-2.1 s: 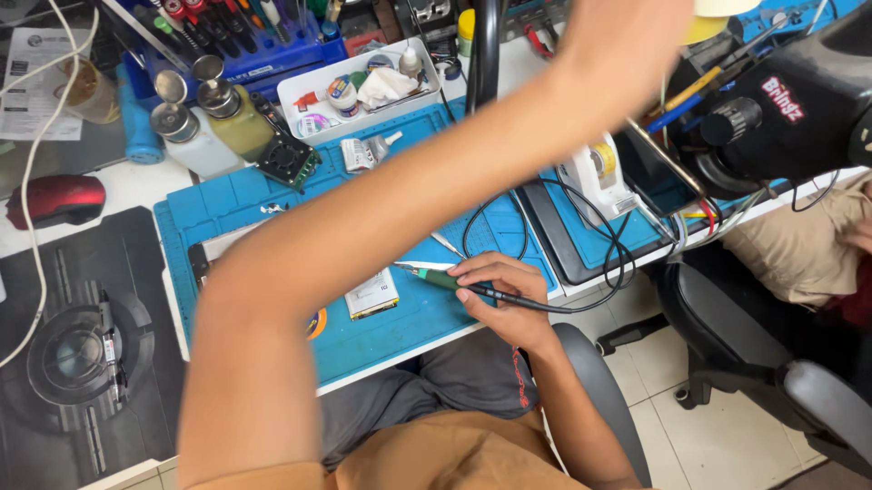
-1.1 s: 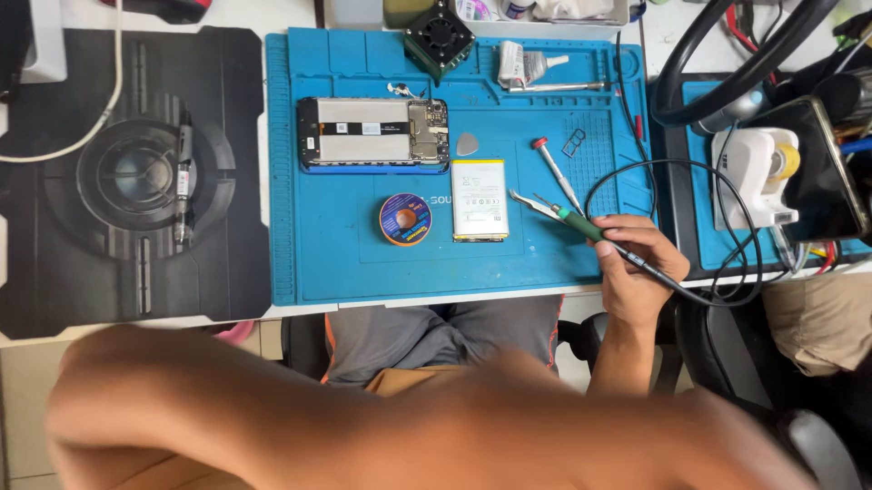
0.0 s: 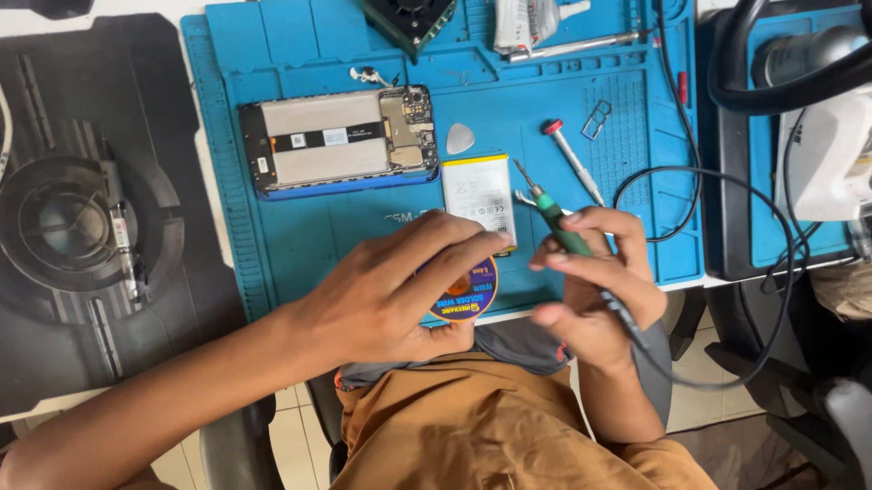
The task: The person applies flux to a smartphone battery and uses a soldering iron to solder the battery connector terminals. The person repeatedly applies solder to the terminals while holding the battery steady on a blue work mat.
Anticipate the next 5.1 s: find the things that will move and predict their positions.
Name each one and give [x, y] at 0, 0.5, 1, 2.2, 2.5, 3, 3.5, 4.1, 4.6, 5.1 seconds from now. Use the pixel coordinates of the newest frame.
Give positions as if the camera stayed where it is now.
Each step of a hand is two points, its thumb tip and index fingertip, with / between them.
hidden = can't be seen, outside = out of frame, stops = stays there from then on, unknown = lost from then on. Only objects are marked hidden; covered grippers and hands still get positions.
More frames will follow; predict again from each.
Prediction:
green-handled soldering iron: [572, 241] [549, 250] [595, 277] [583, 262] [568, 265] [634, 255] [595, 290] [587, 288] [580, 290] [580, 292]
orange and blue solder wire spool: [463, 287] [442, 282] [436, 276] [437, 306] [424, 293] hidden hidden hidden hidden [431, 258]
left hand: [463, 318]/[497, 237] [485, 287]/[490, 266] [472, 282]/[472, 267] [474, 326]/[479, 285] [465, 300]/[489, 273] [474, 281]/[471, 273] [469, 268]/[471, 257] stops
right hand: [541, 299]/[556, 260] [502, 266]/[515, 268] [567, 272]/[595, 272] [506, 289]/[520, 280] [499, 292]/[508, 284] [620, 289]/[631, 252] [591, 292]/[604, 280] [579, 290]/[607, 290] [564, 293]/[588, 294] [564, 292]/[592, 288]

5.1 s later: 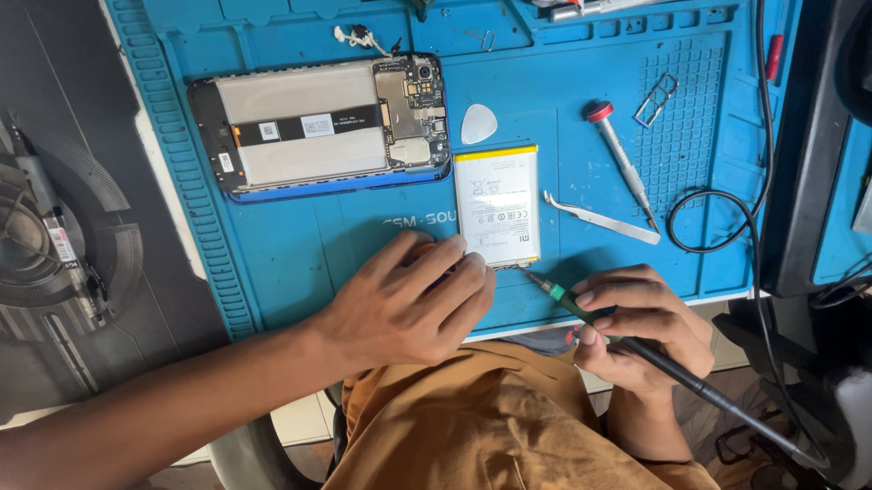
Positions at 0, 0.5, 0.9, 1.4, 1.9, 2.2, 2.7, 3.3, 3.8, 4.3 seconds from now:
green-handled soldering iron: [593, 318] [591, 320] [594, 325] [601, 336] [588, 333] [586, 331] [577, 333] [575, 332] [575, 331] [595, 335]
right hand: [574, 318]/[607, 315] [571, 319]/[605, 321] [568, 328]/[649, 325] [574, 325]/[662, 354] [562, 321]/[636, 351] [561, 320]/[632, 348] [549, 324]/[614, 350] [549, 323]/[606, 348] [549, 323]/[609, 348] [566, 327]/[642, 353]

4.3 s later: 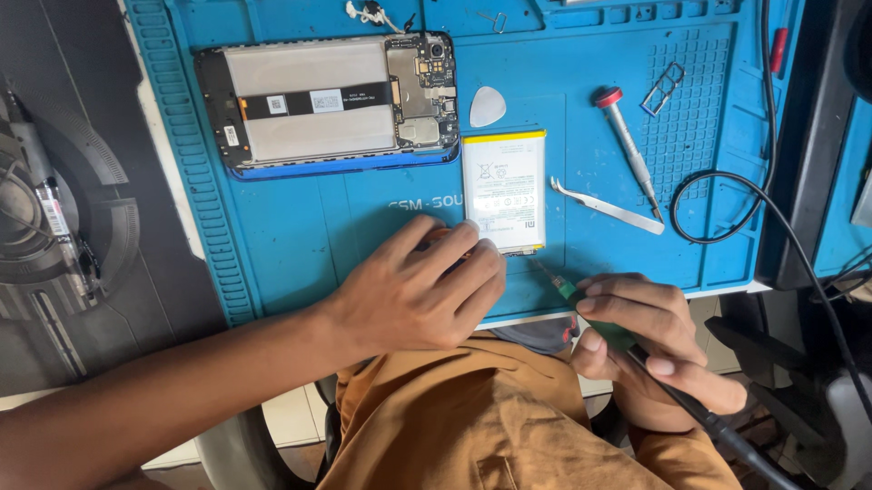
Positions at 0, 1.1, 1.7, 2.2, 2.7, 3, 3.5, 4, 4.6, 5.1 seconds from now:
green-handled soldering iron: [604, 324] [590, 319] [601, 324] [644, 331] [596, 314] [593, 315] [591, 314] [595, 321] [591, 314] [638, 320]
orange and blue solder wire spool: [436, 249] hidden [437, 248] [437, 249] [438, 248] [437, 248] [438, 249] [438, 250] [439, 250] [422, 233]
right hand: [574, 317]/[653, 340] [559, 313]/[634, 336] [570, 311]/[638, 328] [615, 326]/[703, 350] [571, 313]/[645, 337] [565, 312]/[642, 334] [564, 312]/[640, 334] [568, 315]/[641, 340] [565, 313]/[638, 335] [630, 323]/[687, 328]

